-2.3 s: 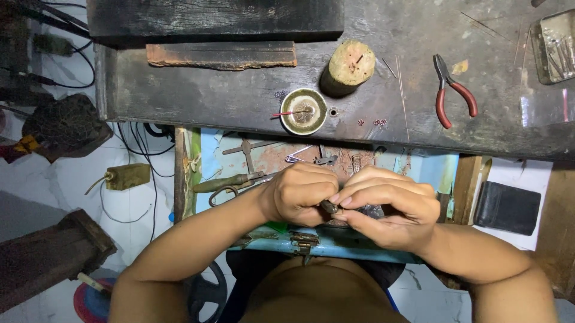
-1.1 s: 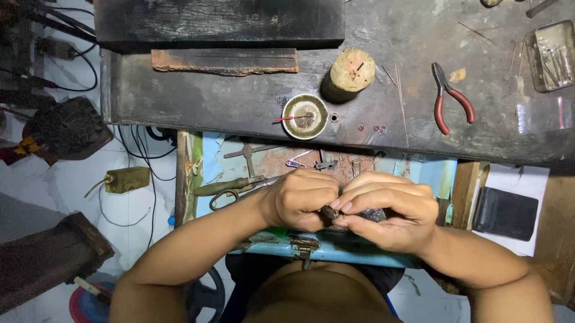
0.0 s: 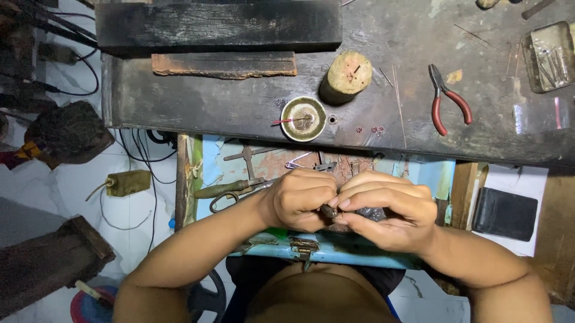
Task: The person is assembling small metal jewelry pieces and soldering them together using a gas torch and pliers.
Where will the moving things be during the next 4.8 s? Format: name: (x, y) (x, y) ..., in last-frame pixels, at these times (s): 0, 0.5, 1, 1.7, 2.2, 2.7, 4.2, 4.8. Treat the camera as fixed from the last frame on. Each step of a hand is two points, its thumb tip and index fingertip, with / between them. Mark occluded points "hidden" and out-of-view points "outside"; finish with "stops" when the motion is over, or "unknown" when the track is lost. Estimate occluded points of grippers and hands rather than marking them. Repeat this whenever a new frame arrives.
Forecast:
dark pliers with worn reddish handles: (327, 211) (347, 176) (347, 216) stops
small copper wire jewelry piece: (338, 213) (375, 153) (344, 161) (339, 162) (343, 167) (343, 171) (341, 174) (345, 179)
small copper flower ornament: (358, 130) (358, 130) (358, 130) (351, 150) (347, 166) (347, 170) (345, 175) (348, 181)
left hand: (346, 210)/(328, 210) (365, 216)/(376, 203) (335, 163)/(342, 161) (330, 160)/(336, 160) (334, 168)/(342, 168) (333, 168)/(341, 170) (334, 174)/(340, 174) (346, 181)/(340, 171)
right hand: (336, 211)/(341, 207) (371, 156)/(381, 153) (344, 167)/(354, 162) (352, 153)/(354, 144) (352, 165)/(353, 164) (350, 167)/(349, 165) (353, 170)/(353, 177) (355, 174)/(356, 177)

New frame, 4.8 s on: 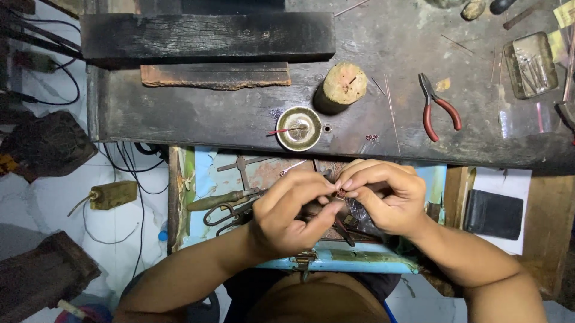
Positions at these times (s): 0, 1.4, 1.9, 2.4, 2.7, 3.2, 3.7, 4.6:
small copper wire jewelry piece: (339, 193) (338, 194) (340, 194) (342, 194) (341, 192) (340, 193) (337, 191) (332, 183)
small copper flower ornament: (341, 193) (340, 194) (341, 194) (343, 194) (342, 191) (342, 193) (338, 191) (333, 182)
left hand: (340, 195)/(334, 186) (336, 192)/(333, 188) (331, 193)/(336, 191) (333, 192)/(340, 192) (333, 193)/(335, 188) (333, 194)/(336, 191) (333, 190)/(332, 186) (324, 179)/(331, 184)

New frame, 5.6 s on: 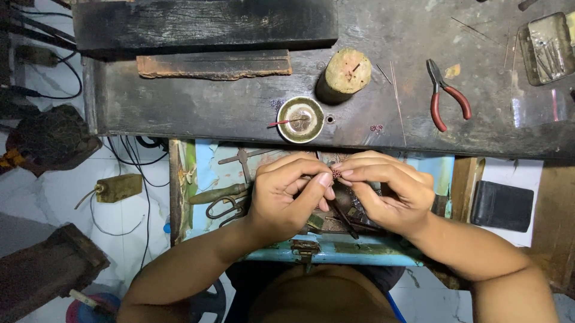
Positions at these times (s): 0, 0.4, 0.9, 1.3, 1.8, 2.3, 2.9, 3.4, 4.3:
left hand: (325, 171)/(335, 179) (326, 171)/(336, 179) (326, 170)/(336, 180) (330, 176)/(335, 176) (333, 183)/(333, 183) (333, 182)/(335, 182) (327, 178)/(335, 178) (325, 175)/(332, 175) (333, 178)/(338, 171)

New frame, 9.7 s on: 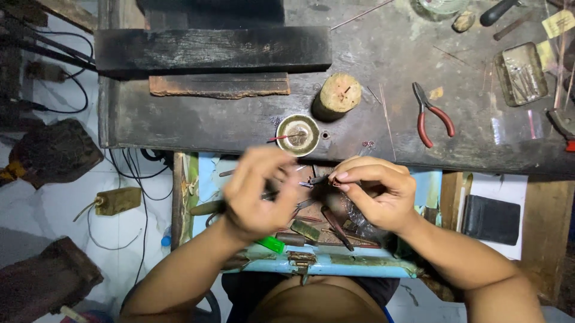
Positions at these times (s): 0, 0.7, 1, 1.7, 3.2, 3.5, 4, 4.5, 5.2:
small copper wire jewelry piece: (334, 182) (344, 174) (343, 172) (324, 149) (325, 148) (323, 153) stops
small copper flower ornament: (335, 182) (345, 173) (343, 172) (324, 149) (325, 147) (323, 152) stops
thin red applicator brush: (283, 137) (284, 134) (282, 133) (283, 128) (283, 142) (289, 149) stops
left hand: (295, 168)/(294, 157) (270, 142)/(265, 133) (270, 140)/(267, 137) (264, 131)/(268, 134) (268, 139)/(272, 146) (273, 147)/(277, 152) stops
right hand: (340, 183)/(341, 180) (349, 177)/(351, 172) (344, 173)/(344, 168) (325, 148)/(328, 144) (330, 149)/(333, 144) (327, 154)/(331, 149) stops

